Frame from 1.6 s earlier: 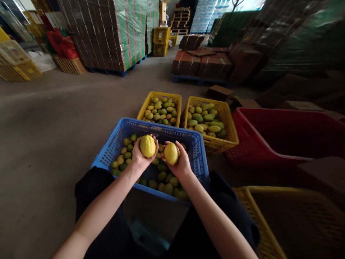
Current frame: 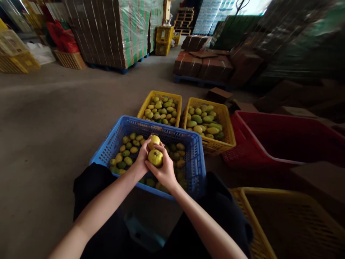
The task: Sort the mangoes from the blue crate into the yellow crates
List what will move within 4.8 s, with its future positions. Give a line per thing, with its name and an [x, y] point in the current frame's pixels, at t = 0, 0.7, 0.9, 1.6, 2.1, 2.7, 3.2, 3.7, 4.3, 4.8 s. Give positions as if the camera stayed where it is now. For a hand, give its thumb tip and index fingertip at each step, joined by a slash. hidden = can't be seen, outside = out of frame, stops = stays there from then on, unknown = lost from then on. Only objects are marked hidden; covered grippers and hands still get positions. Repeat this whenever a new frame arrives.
smooth yellow mango: [155, 141] [150, 150] [151, 150] [149, 146] [147, 144] [144, 145] [146, 147] [147, 148] [145, 144] [145, 144]
large blemished yellow mango: [155, 157] [167, 154] [167, 153] [167, 152] [165, 155] [167, 153] [164, 152] [163, 151] [166, 151] [166, 153]
left hand: [152, 139]/[157, 136] [146, 138]/[150, 142] [146, 139]/[152, 142] [145, 140]/[152, 138] [142, 140]/[147, 137] [139, 139]/[145, 137] [145, 136]/[148, 135] [144, 133]/[149, 137] [142, 136]/[145, 135] [139, 137]/[143, 135]
right hand: [147, 162]/[152, 146] [154, 159]/[163, 145] [154, 158]/[164, 145] [156, 154]/[162, 145] [167, 144]/[164, 148] [169, 147]/[163, 149] [163, 147]/[163, 146] [156, 161]/[167, 147] [171, 146]/[164, 145] [170, 144]/[164, 146]

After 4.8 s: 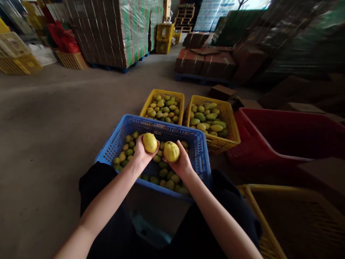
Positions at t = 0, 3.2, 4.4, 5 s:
smooth yellow mango: [150, 142] [131, 149] [150, 157] [153, 162]
large blemished yellow mango: [171, 151] hidden [170, 162] [171, 165]
left hand: [144, 135]/[148, 133] [132, 150]/[136, 145] [149, 149]/[152, 150] [157, 151]/[158, 159]

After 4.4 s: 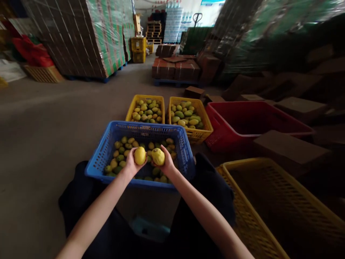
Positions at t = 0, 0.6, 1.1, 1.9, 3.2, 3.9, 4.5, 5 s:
smooth yellow mango: [140, 155] [143, 159] [144, 159] [140, 150] [145, 143] [141, 144] [139, 149] [139, 153]
large blemished yellow mango: [158, 156] [159, 158] [159, 159] [157, 150] [158, 144] [153, 146] [157, 154] [162, 156]
left hand: [138, 148]/[141, 148] [144, 148]/[147, 155] [146, 148]/[148, 156] [136, 148]/[143, 148] [143, 144]/[141, 142] [143, 144]/[143, 140] [136, 142]/[146, 142] [136, 146]/[137, 142]
right hand: [160, 146]/[156, 151] [159, 144]/[156, 154] [160, 144]/[156, 155] [160, 144]/[155, 148] [163, 145]/[160, 143] [160, 147]/[157, 143] [159, 144]/[151, 149] [163, 145]/[160, 146]

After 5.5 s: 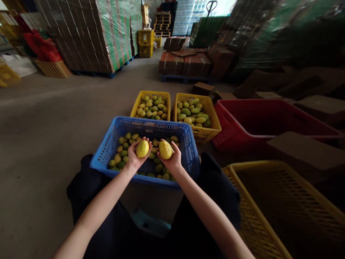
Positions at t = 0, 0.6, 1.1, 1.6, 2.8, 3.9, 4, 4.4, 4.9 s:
smooth yellow mango: [142, 148] [144, 149] [136, 146] [142, 126] [150, 105] stops
large blemished yellow mango: [165, 150] [165, 149] [163, 146] [158, 147] hidden [188, 122] stops
bumpy green mango: hidden hidden hidden hidden hidden hidden hidden [151, 142] [107, 134]
left hand: [139, 142]/[143, 138] [139, 142]/[145, 138] [138, 142]/[144, 139] [148, 120]/[150, 123] [140, 165]/[140, 168] [165, 161]/[165, 160] [166, 162]/[166, 160] [151, 149]/[153, 140] [102, 128]/[108, 125]

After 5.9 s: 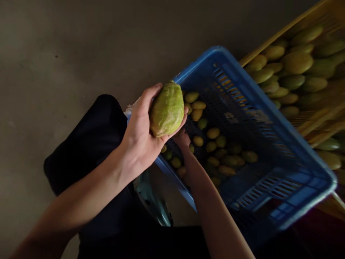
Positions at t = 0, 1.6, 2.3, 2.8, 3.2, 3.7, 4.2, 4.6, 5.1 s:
bumpy green mango: [167, 109] hidden hidden [274, 211] [259, 197] [246, 178] [249, 179] [258, 184] outside
round yellow mango: hidden outside outside [317, 252] [299, 234] [292, 233] [307, 231] [320, 230] outside
right hand: [172, 138]/[182, 131] outside/[320, 234] outside outside/[331, 240] [336, 224]/[318, 224] [328, 218]/[304, 216] unknown

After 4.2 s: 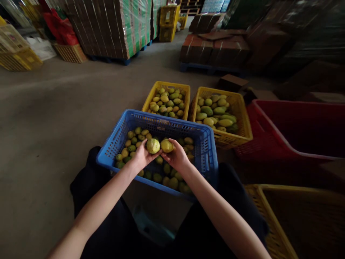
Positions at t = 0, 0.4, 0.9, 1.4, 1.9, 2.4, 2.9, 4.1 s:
bumpy green mango: [153, 146] [151, 144] [147, 151] [145, 149] [145, 148] [141, 142] [142, 144] [143, 146]
left hand: [148, 138]/[153, 138] [146, 135]/[153, 135] [142, 137]/[153, 142] [140, 135]/[151, 142] [140, 135]/[146, 138] [135, 137]/[140, 136] [137, 136]/[143, 134] [140, 137]/[143, 136]

